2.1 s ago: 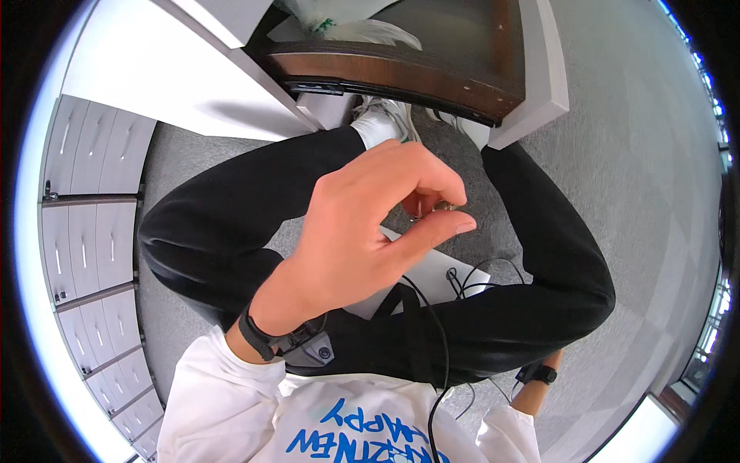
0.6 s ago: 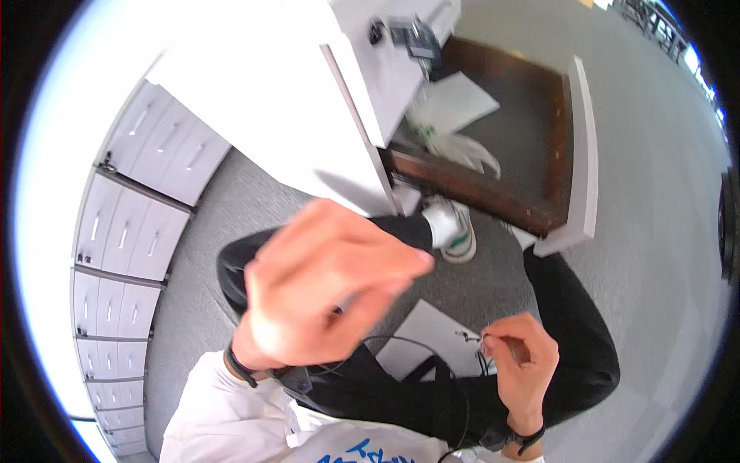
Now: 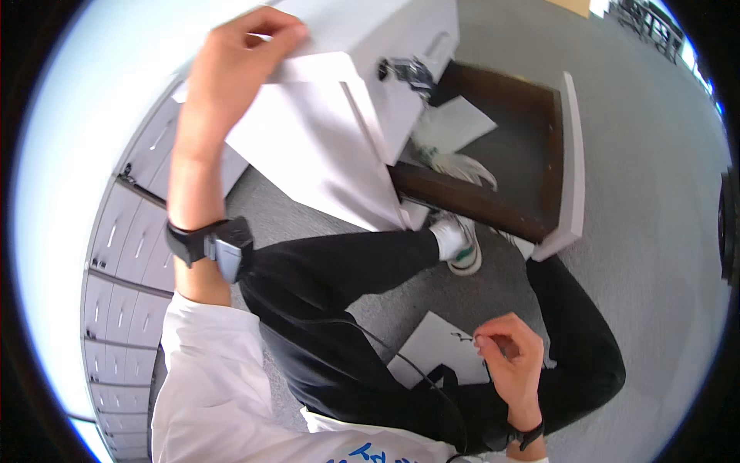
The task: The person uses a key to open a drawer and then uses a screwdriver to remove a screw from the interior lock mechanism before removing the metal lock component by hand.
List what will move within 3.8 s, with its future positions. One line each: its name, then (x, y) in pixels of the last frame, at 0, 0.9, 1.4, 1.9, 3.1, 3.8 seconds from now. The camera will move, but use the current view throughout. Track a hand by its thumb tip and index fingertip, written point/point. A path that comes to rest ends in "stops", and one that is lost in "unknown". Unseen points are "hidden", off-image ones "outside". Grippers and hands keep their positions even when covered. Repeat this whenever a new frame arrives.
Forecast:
metal lock bracket: (464, 337) (517, 270) (507, 278) (506, 282) (496, 290) (522, 250)
small metal screw: hidden (503, 276) (498, 274) (494, 277) hidden (516, 235)
small metal screw: hidden (533, 267) (526, 271) (521, 275) (510, 282) (534, 244)
left hand: (297, 35)/(295, 30) (501, 287)/(495, 278) (495, 283)/(486, 270) (489, 288)/(487, 261) (480, 290)/(482, 274) (502, 245)/(506, 236)
right hand: (481, 339)/(482, 333) (528, 280)/(532, 273) (521, 284)/(527, 277) (518, 288)/(523, 281) (507, 296)/(510, 289) (537, 259)/(541, 254)

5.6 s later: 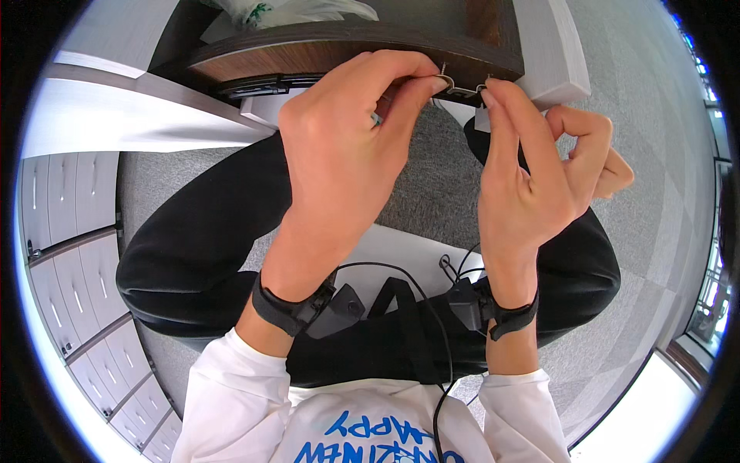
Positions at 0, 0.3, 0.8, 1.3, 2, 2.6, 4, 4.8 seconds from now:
metal lock bracket: (464, 90) (468, 91) (470, 89) (471, 86) (474, 89) (476, 87) (476, 72) (472, 72)
left hand: (425, 86)/(426, 67) (424, 83)/(424, 64) (428, 70)/(432, 59) (429, 77)/(432, 60) (434, 76)/(436, 65) (439, 80)/(433, 64) (435, 81)/(442, 69) (431, 86)/(438, 69)
right hand: (486, 104)/(493, 91) (489, 100)/(498, 89) (490, 99)/(498, 88) (492, 97)/(502, 89) (494, 99)/(502, 93) (489, 103)/(494, 92) (475, 87)/(490, 81) (470, 86)/(489, 80)

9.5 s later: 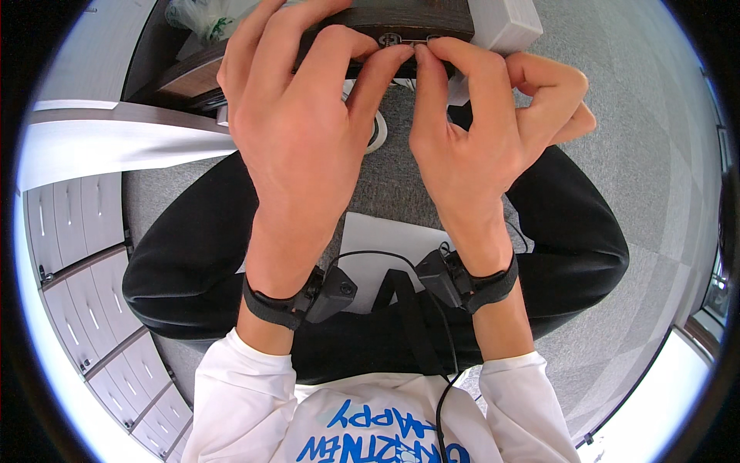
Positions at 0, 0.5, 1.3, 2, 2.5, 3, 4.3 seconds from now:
left hand: (386, 53)/(375, 40) (387, 54)/(374, 50) (380, 59)/(378, 50) (361, 52)/(377, 40) (382, 57)/(376, 49) (383, 58)/(372, 51) (396, 54)/(395, 4)
right hand: (419, 54)/(436, 46) (422, 55)/(436, 47) (420, 52)/(438, 46) (422, 52)/(438, 45) (422, 54)/(435, 49) (421, 55)/(434, 49) (445, 76)/(454, 69)

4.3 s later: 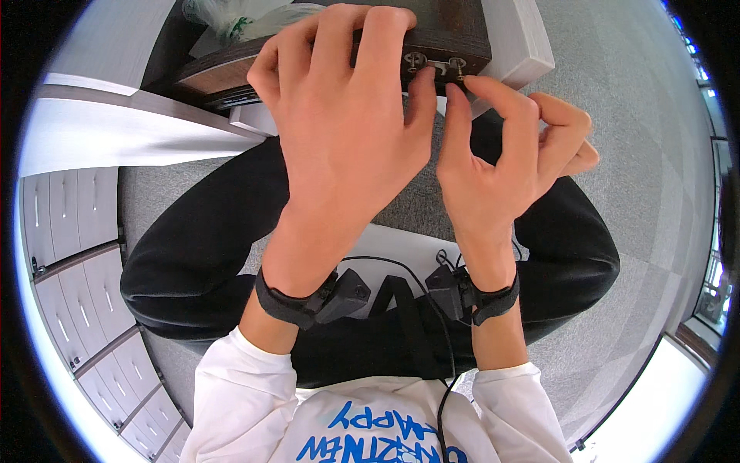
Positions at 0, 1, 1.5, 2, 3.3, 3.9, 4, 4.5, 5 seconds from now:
metal lock bracket: (436, 65) (447, 68) (448, 70) (451, 70) (431, 86) stops
small metal screw: (460, 73) (466, 71) (469, 74) (468, 72) hidden hidden hidden (452, 97) (452, 97)
large black and yellow screwdriver: hidden hidden hidden hidden hidden (542, 223) (559, 199) (635, 424) (465, 250)
left hand: (413, 69)/(418, 22) (419, 73)/(420, 33) (421, 72)/(424, 30) (426, 75)/(427, 32) (409, 79)/(411, 19) (305, 47)/(328, 3) (307, 54)/(330, 8) (344, 118)/(348, 52) (395, 101)/(389, 56)
right hand: (456, 93)/(467, 87) (464, 90)/(473, 81) (460, 90)/(473, 81) (463, 84)/(473, 79) (595, 306)/(606, 293) (522, 235)/(542, 235) (532, 235)/(544, 237) (610, 438)/(635, 398) (440, 313)/(460, 287)

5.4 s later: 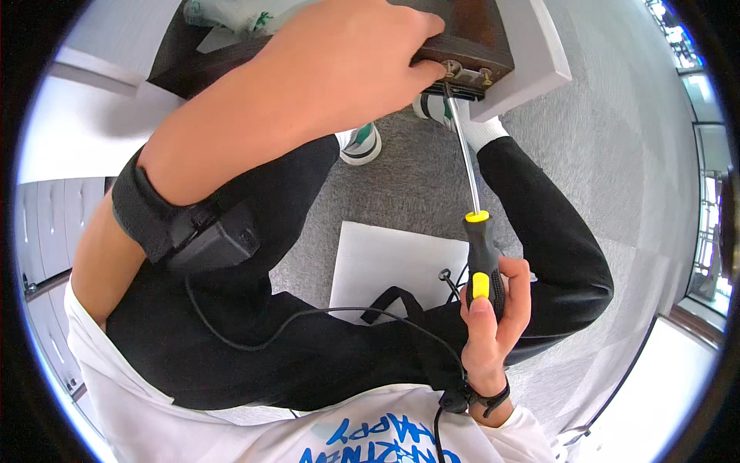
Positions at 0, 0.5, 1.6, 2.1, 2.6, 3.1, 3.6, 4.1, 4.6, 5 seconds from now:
large black and yellow screwdriver: (478, 225) (476, 215) (442, 209) (418, 204) (382, 199) (431, 217) (427, 239) (444, 218) stops
small yellow screwdriver: (552, 189) (552, 189) (552, 189) (552, 189) (552, 189) (552, 189) (544, 184) (543, 156) (511, 15) (517, 2)
left hand: (431, 65)/(418, 32) (429, 65)/(397, 42) (415, 56)/(404, 19) (307, 333)/(304, 319) (499, 231)/(509, 219) (522, 213)/(528, 195) (528, 216)/(538, 200) (370, 278)/(375, 265) outside outside
right hand: (470, 295)/(483, 267) (467, 285)/(479, 260) (442, 284)/(442, 255) (414, 301)/(421, 257) (381, 288)/(389, 241) (444, 299)/(433, 265) (430, 321)/(425, 283) (455, 303)/(442, 264) (452, 294)/(450, 260) (457, 302)/(450, 264)

